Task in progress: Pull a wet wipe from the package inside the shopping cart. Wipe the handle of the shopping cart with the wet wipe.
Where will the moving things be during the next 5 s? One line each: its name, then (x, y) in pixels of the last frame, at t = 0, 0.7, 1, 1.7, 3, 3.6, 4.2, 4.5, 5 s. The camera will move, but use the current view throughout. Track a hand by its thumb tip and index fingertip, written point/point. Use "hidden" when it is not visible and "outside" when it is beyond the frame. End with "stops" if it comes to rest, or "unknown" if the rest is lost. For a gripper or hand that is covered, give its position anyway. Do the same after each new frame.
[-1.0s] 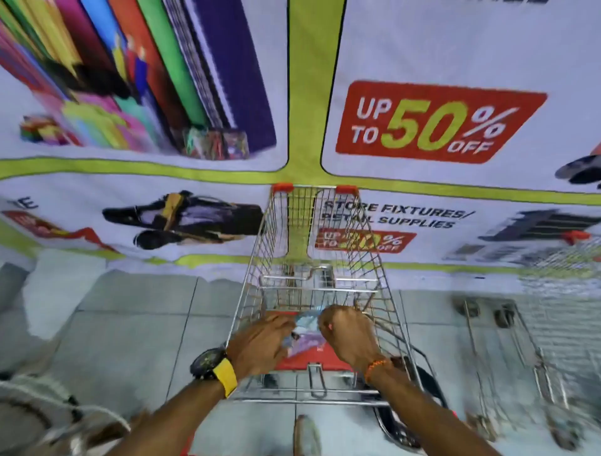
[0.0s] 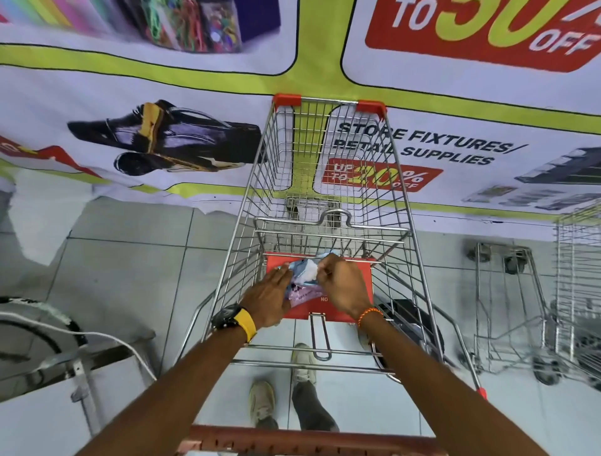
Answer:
white wet wipe: (309, 272) (309, 271) (316, 268) (355, 279) outside (276, 452) (263, 431) (350, 447) outside
left hand: (290, 297)/(289, 266) (301, 288)/(302, 269) (302, 284)/(297, 284) (305, 295)/(304, 269) outside (198, 394)/(213, 343) (185, 398)/(200, 333) (201, 383)/(204, 336) (200, 383)/(202, 338)
right hand: (321, 273)/(320, 275) (319, 275)/(313, 272) (331, 268)/(328, 263) (366, 259)/(358, 263) outside (219, 455)/(217, 429) (205, 437)/(204, 421) (292, 444)/(295, 423) outside/(410, 434)

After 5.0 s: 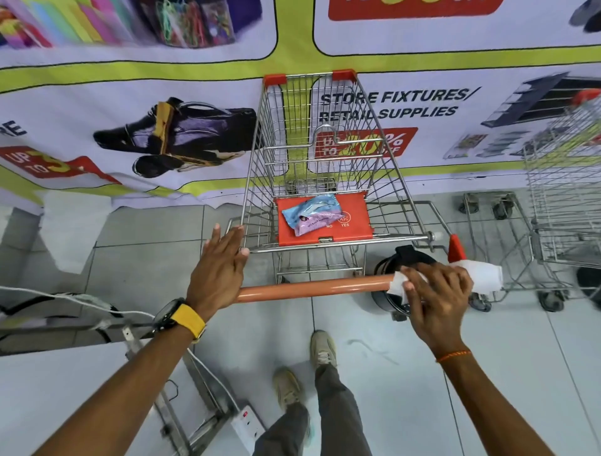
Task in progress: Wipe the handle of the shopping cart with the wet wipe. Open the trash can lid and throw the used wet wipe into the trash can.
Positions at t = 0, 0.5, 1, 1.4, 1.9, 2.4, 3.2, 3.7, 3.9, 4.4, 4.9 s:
white wet wipe: (449, 279) (316, 292) (297, 294) (385, 287) (397, 287) (302, 291) (522, 287) (546, 297) (567, 304) (599, 317) (560, 305)
left hand: (244, 250)/(240, 229) (239, 248)/(239, 230) (238, 247)/(240, 228) (241, 248)/(240, 228) (242, 248)/(242, 230) (243, 252)/(239, 228) (297, 249)/(290, 215) (492, 237)/(488, 205) (537, 265)/(521, 232) (542, 253)/(509, 227) (526, 251)/(508, 224)
right hand: (411, 276)/(406, 267) (270, 297)/(272, 284) (245, 299)/(252, 290) (338, 290)/(339, 282) (355, 281)/(351, 276) (259, 297)/(258, 286) (542, 290)/(537, 274) (555, 296)/(541, 295) (570, 308)/(570, 296) (591, 319)/(580, 318) (564, 308)/(551, 303)

